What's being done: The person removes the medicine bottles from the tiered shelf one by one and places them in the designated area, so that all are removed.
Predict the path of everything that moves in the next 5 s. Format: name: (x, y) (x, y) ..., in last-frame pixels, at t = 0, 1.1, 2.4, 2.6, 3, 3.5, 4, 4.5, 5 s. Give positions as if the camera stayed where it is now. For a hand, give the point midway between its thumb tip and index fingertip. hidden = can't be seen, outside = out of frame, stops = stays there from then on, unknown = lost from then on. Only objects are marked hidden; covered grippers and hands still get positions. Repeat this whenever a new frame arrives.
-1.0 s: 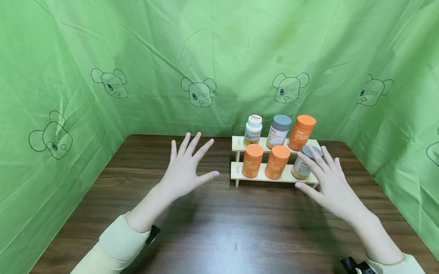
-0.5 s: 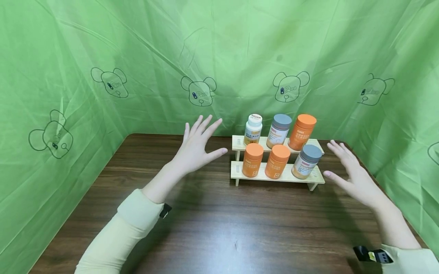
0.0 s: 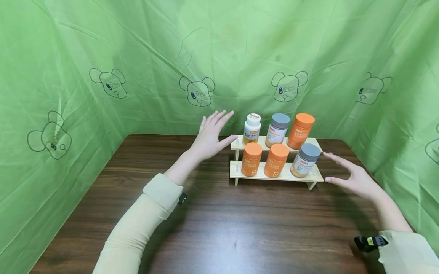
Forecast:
small white medicine bottle: (252, 129) (251, 129) (250, 130) (250, 130) (242, 127) (227, 124) (216, 129) (209, 135) (208, 141)
left hand: (234, 123) (253, 120) (251, 121) (251, 121) (243, 118) (227, 116) (215, 121) (207, 128) (206, 134)
right hand: (328, 168) (318, 172) stops

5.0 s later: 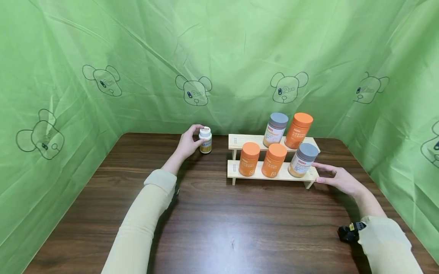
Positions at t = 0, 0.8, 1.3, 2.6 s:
left hand: (203, 133) (203, 133) (204, 126) (244, 107)

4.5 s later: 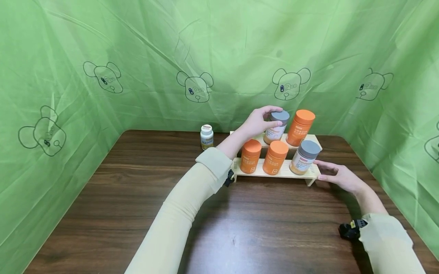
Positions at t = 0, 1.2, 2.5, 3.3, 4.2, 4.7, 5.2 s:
gray-capped medicine bottle: (276, 127) (264, 120) (224, 114) (197, 116) (186, 129) (189, 135) (190, 137)
left hand: (283, 115) (271, 106) (225, 100) (195, 103) (184, 118) (187, 125) (188, 127)

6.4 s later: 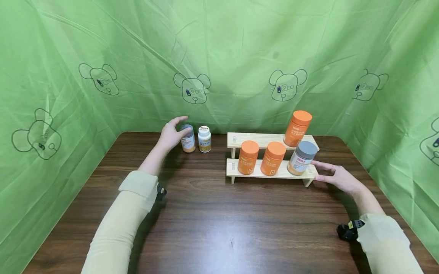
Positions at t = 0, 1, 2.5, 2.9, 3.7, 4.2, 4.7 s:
left hand: (187, 122) (209, 107) (274, 111) (287, 115) (302, 119) (305, 118) (306, 119)

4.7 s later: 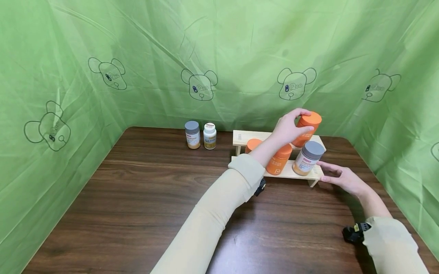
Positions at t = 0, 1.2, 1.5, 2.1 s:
orange medicine bottle: (306, 129) (305, 123) (302, 119) (288, 111)
left hand: (313, 119) (312, 114) (309, 109) (293, 98)

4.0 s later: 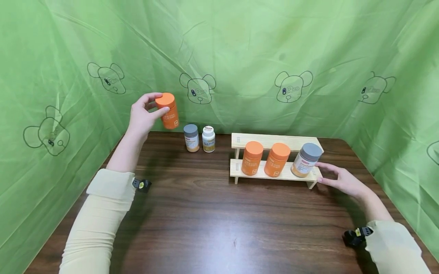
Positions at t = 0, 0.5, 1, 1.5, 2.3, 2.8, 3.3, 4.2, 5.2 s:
orange medicine bottle: (168, 111) (168, 123) (172, 135) stops
left hand: (163, 100) (163, 113) (168, 127) (168, 131) (165, 125) (181, 120) (207, 128) (241, 142) (255, 151)

